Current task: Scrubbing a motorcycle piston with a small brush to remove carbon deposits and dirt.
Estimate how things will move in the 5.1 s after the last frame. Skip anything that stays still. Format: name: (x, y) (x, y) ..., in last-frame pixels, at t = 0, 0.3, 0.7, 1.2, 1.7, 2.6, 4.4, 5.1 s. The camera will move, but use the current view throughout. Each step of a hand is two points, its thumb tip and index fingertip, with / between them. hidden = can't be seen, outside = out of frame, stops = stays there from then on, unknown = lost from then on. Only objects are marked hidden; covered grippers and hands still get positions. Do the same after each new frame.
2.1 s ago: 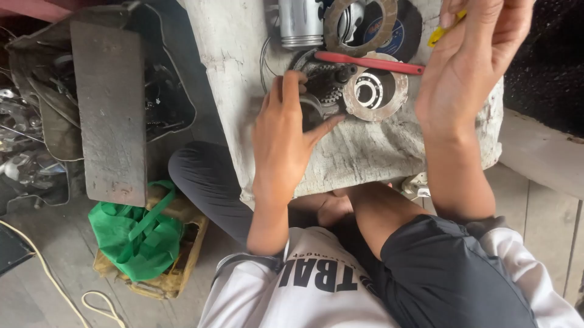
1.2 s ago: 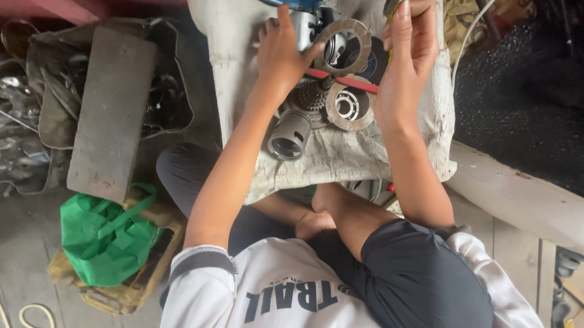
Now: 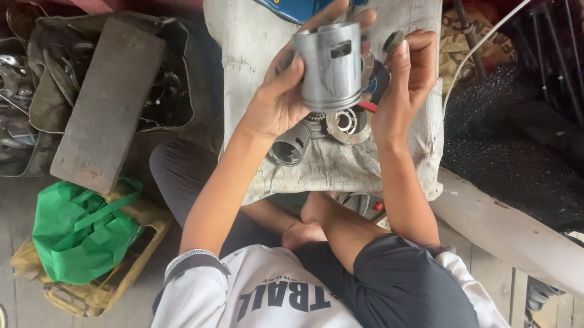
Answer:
shiny silver piston: (328, 67) (332, 77) (312, 61) (306, 45) (295, 53) (296, 69) (303, 68) (326, 78)
yellow-handled small brush: (394, 46) (394, 63) (379, 70) (371, 70) (366, 74) (372, 81) (387, 89) (398, 94)
left hand: (303, 61)/(343, 7) (347, 111)/(345, 36) (349, 98)/(319, 31) (345, 63)/(310, 25) (331, 66)/(296, 39) (338, 90)/(293, 56) (322, 80)/(300, 67) (317, 62)/(330, 75)
right hand: (405, 46)/(396, 59) (387, 61)/(381, 59) (351, 78)/(367, 66) (350, 76)/(360, 77) (340, 87)/(350, 86) (333, 98)/(354, 88) unknown

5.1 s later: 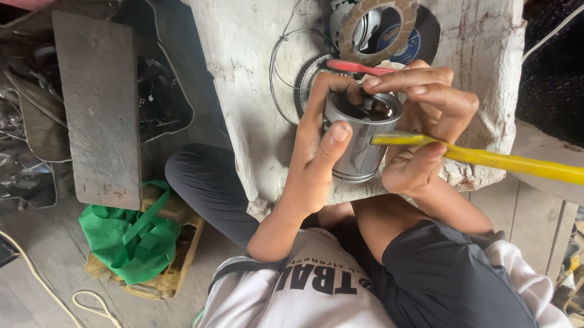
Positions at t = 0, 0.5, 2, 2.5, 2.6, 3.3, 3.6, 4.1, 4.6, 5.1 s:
shiny silver piston: (360, 129) (358, 125) (350, 129) (344, 128) (343, 130) (342, 123) (341, 122) (329, 121) (337, 129) (332, 126)
yellow-handled small brush: (484, 158) (484, 139) (484, 169) (501, 170) (508, 176) (523, 159) (493, 135) (465, 113) (437, 107) (471, 116)
left hand: (345, 122)/(360, 101) (369, 134)/(352, 100) (395, 156)/(363, 85) (389, 154)/(358, 86) (387, 154)/(358, 87) (389, 144)/(364, 89) (391, 140)/(354, 85) (381, 134)/(345, 86) (387, 153)/(362, 100) (381, 142)/(346, 87)
right hand: (446, 147)/(415, 97) (421, 119)/(374, 101) (451, 180)/(370, 106) (489, 197)/(376, 114) (472, 198)/(378, 115) (520, 199)/(469, 116) (542, 156)/(466, 115) (502, 92)/(422, 130) (471, 68)/(420, 122) (523, 101)/(431, 129)

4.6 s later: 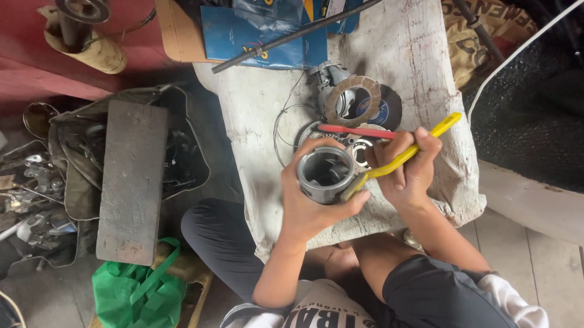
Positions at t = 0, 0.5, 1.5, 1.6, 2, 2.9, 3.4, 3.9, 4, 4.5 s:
shiny silver piston: (326, 174) (321, 172) (315, 188) (315, 193) (317, 192) (308, 190) (308, 185) (304, 185) (303, 186) (297, 190)
yellow-handled small brush: (404, 157) (429, 161) (449, 212) (447, 228) (444, 232) (442, 179) (442, 141) (430, 123) (427, 122) (424, 127)
left hand: (366, 191)/(342, 152) (359, 181)/(329, 144) (338, 196)/(334, 156) (339, 202)/(336, 161) (337, 203)/(336, 160) (315, 183)/(326, 156) (328, 189)/(319, 155) (338, 193)/(315, 156) (337, 193)/(313, 157) (336, 194)/(302, 161)
right hand: (422, 128)/(394, 169) (461, 148)/(403, 173) unknown

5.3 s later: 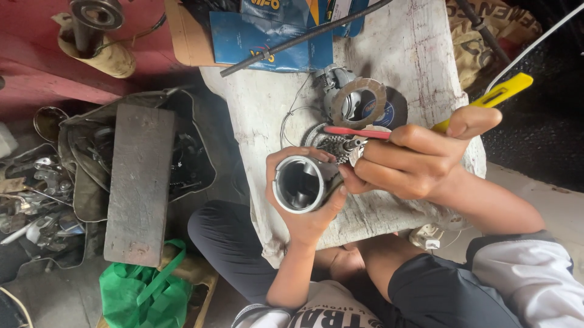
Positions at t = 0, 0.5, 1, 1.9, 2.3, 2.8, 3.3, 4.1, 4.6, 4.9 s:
shiny silver piston: (304, 184) (312, 178) (311, 180) (314, 185) (314, 184) (330, 181) (327, 184) (337, 195) (321, 185) (334, 190)
yellow-handled small brush: (438, 128) (409, 112) (395, 111) (408, 112) (413, 108) (374, 128) (373, 124) (391, 114) (383, 132) (397, 130)
left hand: (345, 188)/(307, 157) (354, 187)/(322, 155) (351, 185)/(322, 156) (354, 187)/(324, 163) (356, 189)/(326, 160) (355, 205)/(343, 152) (339, 184)/(342, 150) (320, 168)/(365, 180) (301, 160)/(333, 152) (323, 167)/(348, 159)
right hand: (355, 166)/(385, 172) (355, 146)/(389, 162) (339, 140)/(369, 158) (350, 140)/(393, 160) (374, 140)/(384, 123) (341, 134)/(362, 147) (336, 126)/(372, 144) (347, 136)/(370, 146) (331, 180)/(346, 176) (345, 177)/(360, 174)

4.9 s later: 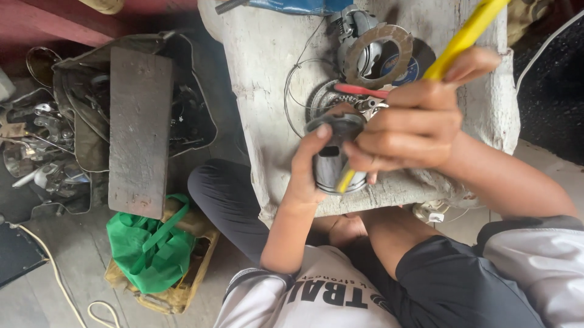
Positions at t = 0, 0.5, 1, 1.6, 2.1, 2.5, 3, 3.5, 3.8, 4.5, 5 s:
shiny silver piston: (337, 155) (329, 149) (331, 141) (339, 147) (338, 144) (359, 158) (359, 154) (358, 143) (356, 143) (353, 139) (349, 135)
yellow-handled small brush: (420, 87) (412, 81) (400, 67) (407, 73) (404, 66) (395, 66) (396, 72) (387, 70) (385, 71) (377, 70) (376, 69)
left hand: (326, 128)/(357, 120) (292, 120)/(343, 119) (327, 158)/(339, 113) (400, 168)/(339, 114) (396, 161)/(330, 110) (406, 155)/(348, 125) (402, 146)/(348, 116) (395, 138)/(351, 102) (391, 143)/(350, 107) (389, 138)/(350, 91) (386, 138)/(354, 103)
right hand: (351, 141)/(369, 138) (352, 122)/(376, 121) (369, 82)/(395, 95) (384, 110)/(395, 105) (386, 87)/(399, 86) (372, 52)/(394, 69) (367, 49)/(394, 72) (357, 47)/(381, 73) (356, 50)/(383, 77) (346, 57)/(379, 79) (347, 57)/(385, 78)

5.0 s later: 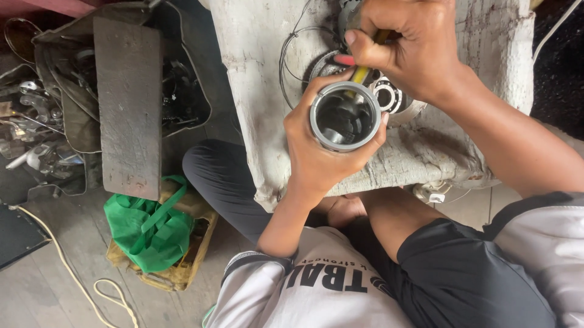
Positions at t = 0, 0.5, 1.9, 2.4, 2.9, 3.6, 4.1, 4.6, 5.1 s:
shiny silver piston: (345, 117) (336, 116) (386, 90) (358, 125) (333, 181) (341, 182) (335, 170) (331, 164) (340, 167)
yellow-handled small brush: (377, 41) (370, 50) outside (377, 20) (429, 39) (410, 108) (406, 107) (406, 100) (418, 87)
left hand: (386, 119)/(350, 80) (382, 119)/(356, 93) (435, 109)/(396, 72) (407, 124)/(368, 115) (350, 196)/(354, 146) (337, 142)/(375, 171) (326, 133)/(378, 138) (302, 130)/(351, 125) (314, 152)/(349, 122)
right hand: (344, 27)/(387, 51) (338, 28)/(383, 53) outside/(413, 11) (336, 27)/(383, 39) (382, 7)/(430, 39) (344, 161)/(373, 166) (344, 156)/(367, 164) (341, 148)/(364, 160) (344, 140)/(382, 154)

